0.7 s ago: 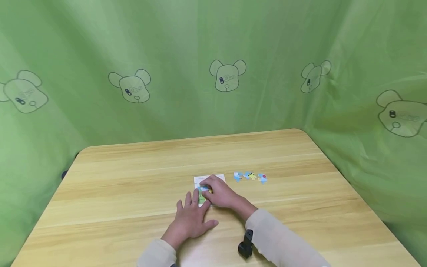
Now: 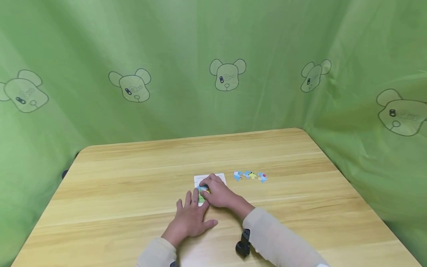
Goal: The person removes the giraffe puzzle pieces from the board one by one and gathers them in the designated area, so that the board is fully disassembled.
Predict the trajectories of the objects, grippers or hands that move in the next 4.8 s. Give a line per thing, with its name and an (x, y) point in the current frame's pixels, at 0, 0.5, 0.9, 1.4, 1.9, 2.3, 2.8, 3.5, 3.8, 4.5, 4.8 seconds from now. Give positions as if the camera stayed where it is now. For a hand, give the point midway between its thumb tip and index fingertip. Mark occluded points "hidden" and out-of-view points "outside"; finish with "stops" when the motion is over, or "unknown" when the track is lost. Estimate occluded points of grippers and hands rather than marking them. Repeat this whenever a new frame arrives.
blue and green puzzle piece with a yellow corner: (203, 189) (203, 189) (203, 189) (203, 188) (203, 187) (203, 188) (203, 189) (205, 187) (208, 186) (217, 186) (222, 186)
right hand: (211, 188) (210, 188) (211, 188) (211, 188) (211, 187) (211, 187) (212, 189) (213, 185) (216, 184) (226, 184) (230, 185)

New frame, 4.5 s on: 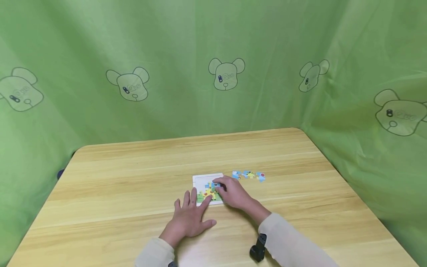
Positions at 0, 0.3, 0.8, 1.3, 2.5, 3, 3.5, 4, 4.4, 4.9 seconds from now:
blue and green puzzle piece with a yellow corner: (216, 185) (221, 185) (230, 185) (236, 184) stops
right hand: (224, 184) (229, 185) (237, 183) (243, 182) (245, 183) (240, 181) (231, 182) (223, 184) (220, 184) (219, 186)

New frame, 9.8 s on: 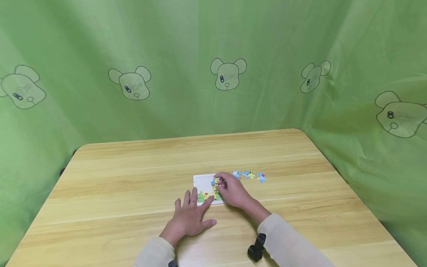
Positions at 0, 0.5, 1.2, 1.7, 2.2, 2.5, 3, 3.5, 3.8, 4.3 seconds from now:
yellow giraffe body puzzle piece: (217, 183) (224, 183) (238, 180) (247, 180) (252, 182) (252, 183) stops
right hand: (226, 182) (233, 181) (247, 178) (256, 179) (261, 181) (262, 182) stops

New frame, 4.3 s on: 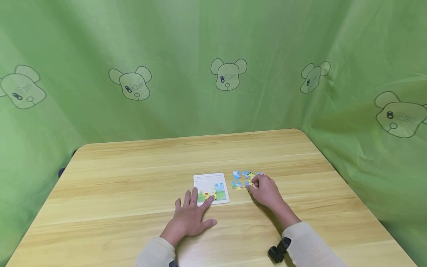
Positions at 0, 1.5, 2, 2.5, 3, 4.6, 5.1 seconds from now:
right hand: (260, 184) (228, 185) (224, 184) (226, 185) stops

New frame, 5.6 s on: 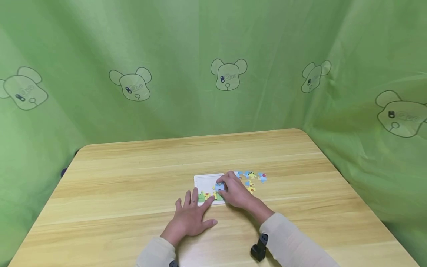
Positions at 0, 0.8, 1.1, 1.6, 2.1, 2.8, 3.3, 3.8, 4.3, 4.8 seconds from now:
light blue sky puzzle piece: (220, 187) (224, 184) (229, 182) (244, 179) (261, 179) (266, 186) stops
right hand: (228, 186) (232, 183) (238, 181) (251, 178) (269, 178) (273, 186) (272, 185) (265, 178) (239, 184) (219, 188)

